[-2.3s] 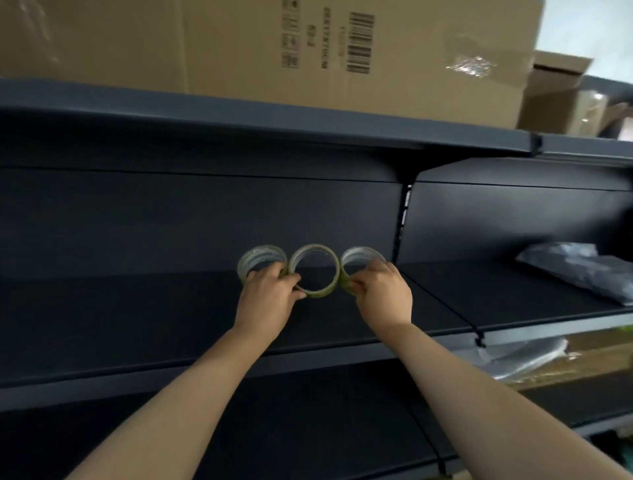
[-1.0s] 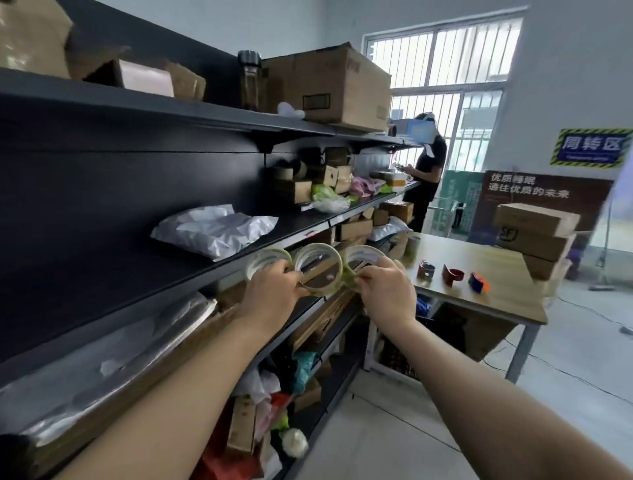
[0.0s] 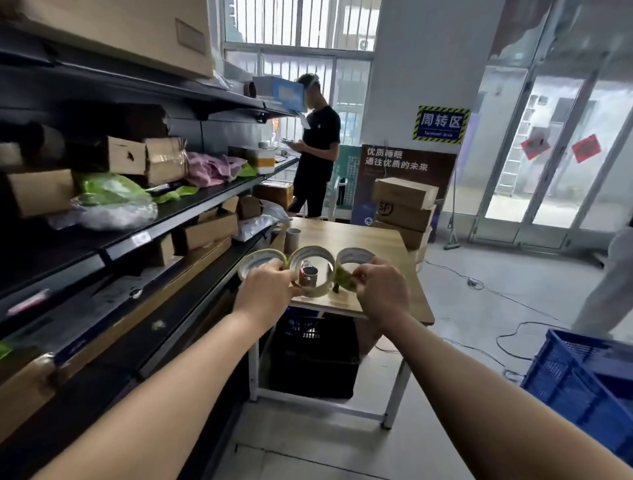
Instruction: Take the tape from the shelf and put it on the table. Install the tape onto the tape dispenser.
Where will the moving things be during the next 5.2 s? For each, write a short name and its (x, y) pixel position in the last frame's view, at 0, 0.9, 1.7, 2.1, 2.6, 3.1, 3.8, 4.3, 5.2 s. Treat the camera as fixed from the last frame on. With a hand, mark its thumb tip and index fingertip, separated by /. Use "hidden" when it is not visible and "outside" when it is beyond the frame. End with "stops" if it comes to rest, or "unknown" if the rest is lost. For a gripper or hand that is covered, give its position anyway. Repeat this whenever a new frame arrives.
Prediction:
yellow-green tape roll: (261, 265) (314, 217) (329, 222) (329, 234) (324, 249) stops
yellow-green tape roll: (313, 271) (342, 224) (348, 228) (347, 239) (340, 255) stops
yellow-green tape roll: (355, 267) (366, 223) (366, 227) (363, 238) (356, 255) (354, 258) (355, 257) (355, 257) (370, 240)
orange and blue tape dispenser: (366, 282) (366, 282) (366, 282) (366, 282) (366, 282) (366, 282) (366, 282) (367, 280) (373, 241)
left hand: (302, 289)/(297, 278) (337, 229)/(333, 225) (345, 230)/(342, 230) (344, 241)/(341, 242) (337, 258)/(333, 258) (334, 261)/(332, 260) (344, 262)/(345, 257) (349, 261)/(355, 258) (370, 235)/(371, 238)
right hand: (355, 274)/(353, 272) (367, 225)/(366, 226) (367, 228)/(367, 230) (365, 238)/(364, 241) (357, 257)/(357, 260) (355, 263)/(355, 264) (356, 265)/(361, 264) (364, 279)/(371, 272) (376, 236)/(369, 244)

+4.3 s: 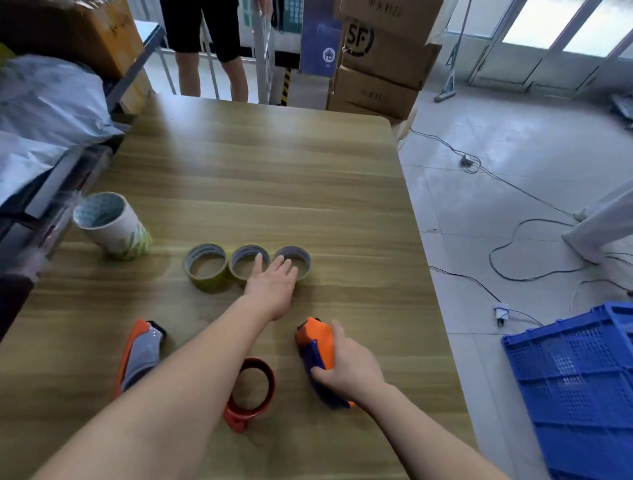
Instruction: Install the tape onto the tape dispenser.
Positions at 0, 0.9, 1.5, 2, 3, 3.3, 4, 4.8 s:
yellow-green tape roll: (293, 263) (328, 286) (317, 258) (286, 256) (272, 280) (269, 276) (281, 274) (278, 273)
orange and blue tape dispenser: (321, 358) (340, 285) (329, 253) (305, 253) (313, 243) (308, 250) (290, 248) (290, 228)
left hand: (278, 286)/(293, 263) (329, 264)/(332, 286) (328, 260)/(333, 250) (325, 292)/(303, 260) (296, 271)/(289, 254) (272, 242)/(245, 218) (304, 275)/(285, 233) (286, 216)/(302, 230)
right hand: (313, 367)/(333, 318) (349, 267)/(327, 280) (330, 242)/(327, 254) (311, 232)/(304, 256) (314, 222)/(318, 249) (315, 231)/(311, 256) (289, 232)/(299, 252) (282, 227)/(279, 233)

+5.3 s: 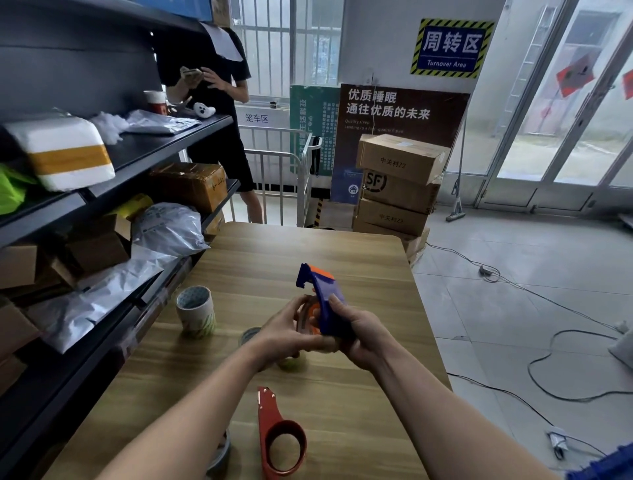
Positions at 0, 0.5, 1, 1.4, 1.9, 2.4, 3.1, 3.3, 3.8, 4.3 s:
yellow-green tape roll: (316, 322) (315, 329) (301, 323) (302, 302) (307, 291) (303, 287) (307, 291) (305, 292) (319, 277) (315, 281)
orange and blue tape dispenser: (324, 302) (322, 310) (318, 291) (326, 293) (327, 298) (300, 314) (301, 320) (301, 321) (315, 303) (310, 303)
left hand: (334, 341)/(323, 297) (314, 354)/(313, 304) (303, 282)/(318, 304) (326, 327)/(318, 279) (315, 338)/(303, 267) (300, 279)/(309, 281) (307, 283)/(310, 272) (305, 274)/(306, 275) (306, 271)/(304, 274) (305, 268)/(307, 268)
right hand: (327, 300)/(318, 309) (325, 295)/(310, 305) (315, 304)/(304, 299) (319, 290)/(304, 291) (304, 329)/(301, 300) (291, 346)/(298, 300) (289, 352)/(302, 312) (288, 354)/(299, 309) (301, 333)/(311, 296) (292, 330)/(301, 299)

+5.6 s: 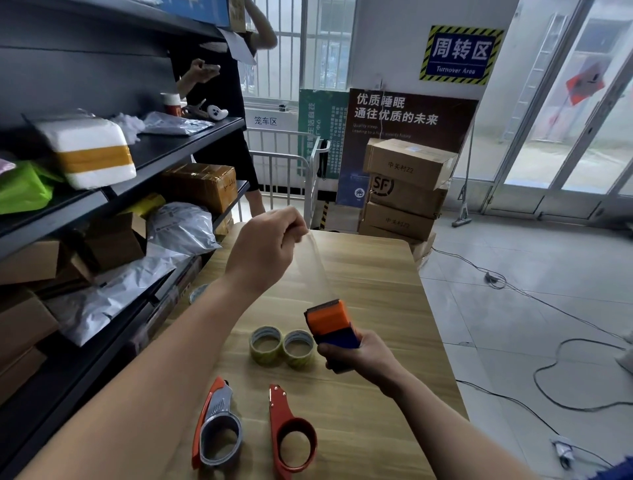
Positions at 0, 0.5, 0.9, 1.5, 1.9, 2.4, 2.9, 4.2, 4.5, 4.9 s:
orange and blue tape dispenser: (333, 333) (344, 342) (345, 355) (393, 419) (413, 463) (405, 436) (380, 440) (429, 457) (420, 449) (408, 436)
left hand: (300, 227)/(304, 231) (305, 237)/(307, 240) (309, 243)/(314, 246) (348, 289)/(352, 294) (393, 396)/(393, 396) outside outside outside/(411, 466) outside/(398, 472) (376, 457)/(379, 460)
right hand: (319, 350)/(324, 345) (329, 354)/(337, 354) (329, 369)/(338, 363) (376, 441)/(383, 432) outside/(401, 472) (399, 450)/(386, 439) (384, 441)/(356, 437) (446, 415)/(387, 453) (438, 427)/(381, 450) (413, 432)/(364, 463)

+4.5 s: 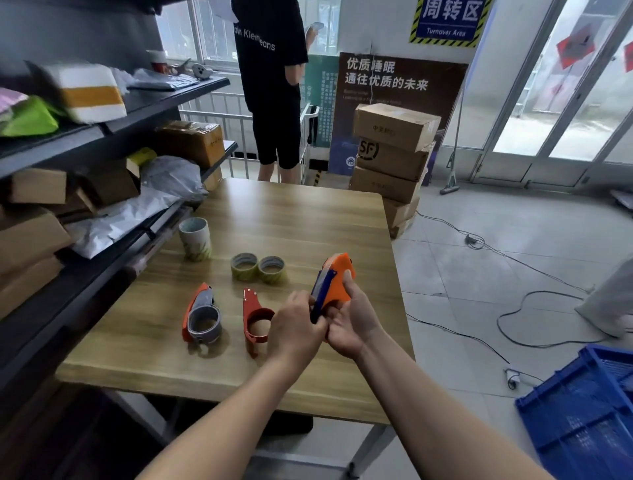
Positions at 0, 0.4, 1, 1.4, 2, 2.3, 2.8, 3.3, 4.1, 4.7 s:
yellow-green tape roll: hidden hidden (328, 324) (339, 352) (339, 376) (342, 386) (345, 393) (345, 393) (345, 400) (345, 400)
orange and blue tape dispenser: (331, 287) (325, 279) (325, 311) (340, 338) (334, 376) (338, 387) (342, 391) stops
left hand: (324, 312)/(318, 306) (306, 301)/(307, 303) (308, 327)/(304, 323) (320, 350)/(324, 348) (314, 391)/(320, 395) (315, 402)/(324, 405) (323, 402)/(324, 408) (327, 392)/(329, 376) (310, 396)/(323, 368) (249, 336)/(252, 328)
right hand: (342, 270)/(307, 293) (321, 267)/(290, 293) (337, 332)/(338, 322) (340, 352)/(332, 348) (340, 389)/(340, 382) (347, 402)/(342, 396) (352, 405)/(354, 398) (347, 400)/(349, 387) (366, 381)/(356, 376) (284, 334)/(287, 324)

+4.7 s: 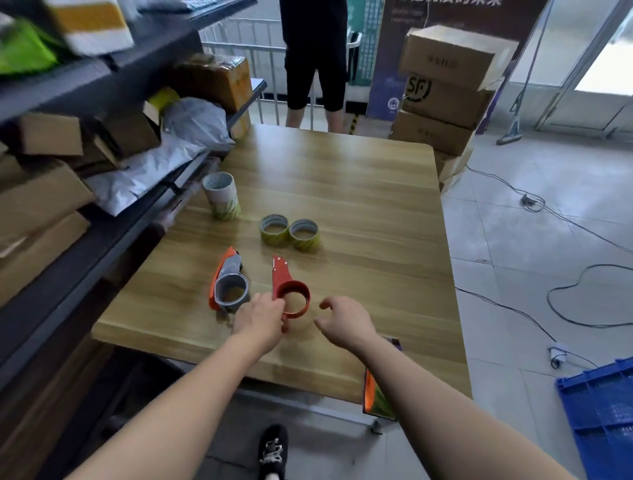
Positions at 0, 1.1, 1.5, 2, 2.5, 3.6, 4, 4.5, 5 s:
yellow-green tape roll: (305, 235) (305, 235) (305, 235) (317, 232) (326, 217) (313, 222) (311, 208) (304, 212) (302, 207)
red tape dispenser: (289, 292) (310, 274) (322, 271) (345, 245) (344, 216) (328, 220) (311, 219) (294, 228) (287, 228)
left hand: (279, 314)/(282, 304) (303, 268)/(302, 258) (299, 248)/(308, 233) (313, 239)/(317, 239) (322, 219)/(328, 221) (307, 185)/(328, 213) (306, 206)/(316, 197) (298, 213)/(308, 195) (302, 213)/(308, 192)
right hand: (318, 317)/(320, 303) (324, 259)/(327, 268) (319, 265)/(332, 273) (352, 243)/(340, 250) (354, 214)/(336, 222) (319, 251)/(306, 227) (295, 242)/(293, 220) (289, 242)/(297, 227) (287, 236)/(289, 220)

